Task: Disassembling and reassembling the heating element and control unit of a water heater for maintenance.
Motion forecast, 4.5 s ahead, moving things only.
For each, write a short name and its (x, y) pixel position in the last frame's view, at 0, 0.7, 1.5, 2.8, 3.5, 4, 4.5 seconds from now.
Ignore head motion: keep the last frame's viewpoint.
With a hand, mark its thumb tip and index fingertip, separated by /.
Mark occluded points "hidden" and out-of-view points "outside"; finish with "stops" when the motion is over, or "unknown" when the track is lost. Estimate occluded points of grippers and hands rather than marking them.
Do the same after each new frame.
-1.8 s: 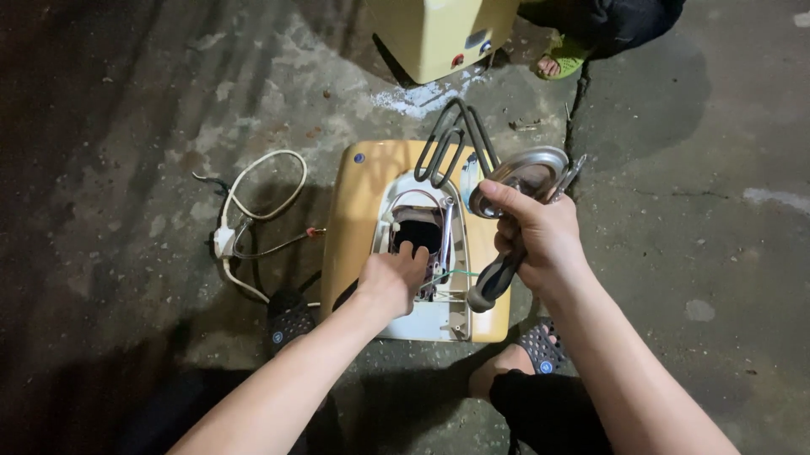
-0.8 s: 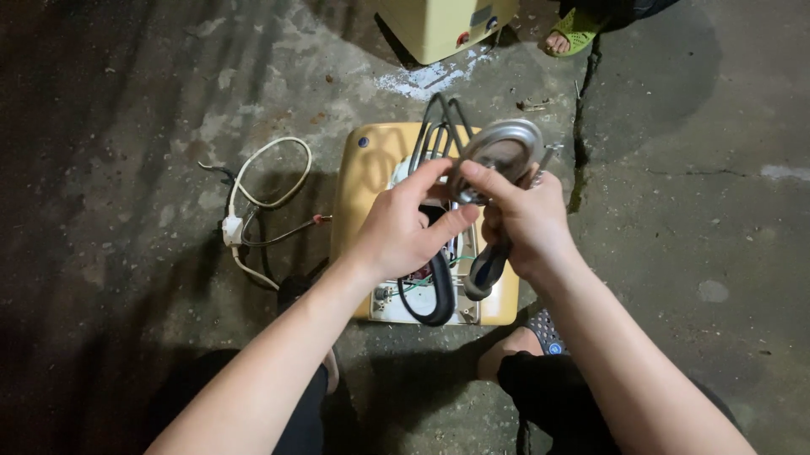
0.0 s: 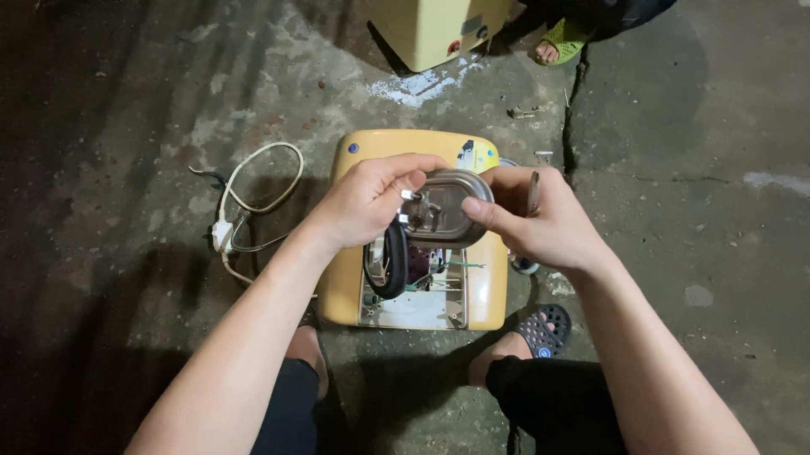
metal heating element with oval flange: (445, 209) (203, 134) (171, 175) (218, 205) (243, 255) (218, 286) (218, 286)
screwdriver with grey and black handle: (528, 234) (587, 232) (496, 268) (608, 176) (582, 184) (556, 192) hidden
black rubber gasket ring: (386, 259) (195, 214) (207, 227) (204, 256) (227, 311) (241, 344) (382, 324)
maroon thermostat unit with capillary wire: (421, 264) (421, 264) (411, 266) (558, 148) (538, 117) (517, 150) (487, 197)
left hand: (414, 173)/(439, 166) (120, 96)/(138, 86) (159, 152)/(173, 147) (208, 193)/(207, 195) (261, 331)/(254, 319) (268, 307)/(268, 313) (449, 242)/(421, 193)
right hand: (467, 211)/(468, 209) (603, 126)/(559, 164) (443, 293)/(436, 245) (553, 206)/(600, 126) (531, 211)/(566, 128) (512, 220)/(536, 140) (487, 250)/(498, 168)

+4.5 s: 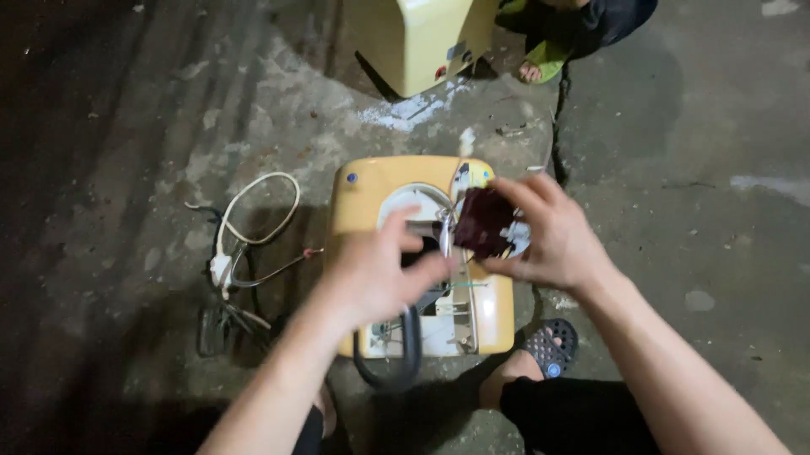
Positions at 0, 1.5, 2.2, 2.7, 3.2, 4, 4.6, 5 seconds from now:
screwdriver with grey and black handle: hidden (508, 288) (502, 299) (499, 294) (493, 353) (476, 384) (495, 317) (489, 303)
black rubber gasket ring: (387, 346) (398, 334) (380, 335) (361, 297) (339, 290) (359, 330) (329, 332) (325, 334)
maroon thermostat unit with capillary wire: (487, 222) (428, 245) (427, 273) (413, 252) (383, 237) (411, 294) (412, 291) (414, 287)
thin green wire: (440, 300) hidden hidden hidden (398, 337) (388, 365) hidden hidden
left hand: (450, 262)/(418, 213) (434, 231)/(415, 221) (427, 263)/(405, 232) (395, 237)/(389, 225) (370, 225)/(361, 207) (399, 281)/(379, 285) (375, 275)/(353, 273) (371, 278)/(349, 278)
right hand: (484, 264)/(492, 184) (463, 220)/(454, 221) (441, 246)/(440, 244) (440, 258)/(447, 240) (432, 360)/(440, 352) (407, 402)/(423, 401) (426, 327)/(416, 278) (433, 318)/(420, 271)

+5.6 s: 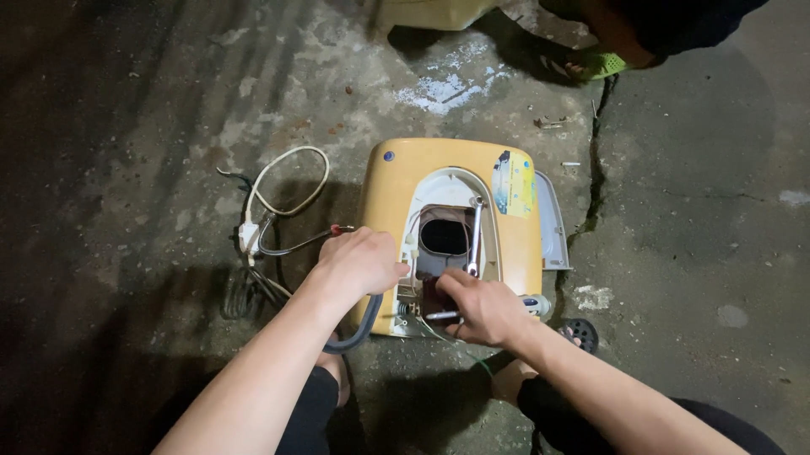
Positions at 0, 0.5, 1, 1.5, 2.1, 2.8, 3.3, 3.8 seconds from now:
screwdriver with grey and black handle: (513, 307) (516, 306) (518, 308) (525, 315) (512, 323) (503, 334) (498, 333) (494, 320)
black rubber gasket ring: (352, 321) (351, 327) (369, 347) (364, 340) (377, 335) (372, 325) (369, 318) (373, 293)
maroon thermostat unit with capillary wire: (438, 291) (440, 284) (439, 285) (437, 281) (441, 284) (438, 283) (435, 273) (431, 265)
left hand: (404, 267)/(381, 264) (403, 274)/(380, 270) (408, 310)/(404, 305) (410, 310)/(397, 298) (419, 302)/(407, 293) (409, 289)/(407, 289) (407, 275)/(413, 282) (415, 240)/(422, 245)
right hand: (454, 328)/(446, 291) (450, 314)/(448, 284) (457, 316)/(444, 285) (454, 313)/(466, 283) (461, 309)/(464, 297) (446, 328)/(454, 310) (452, 280)/(455, 282) (456, 266)/(460, 261)

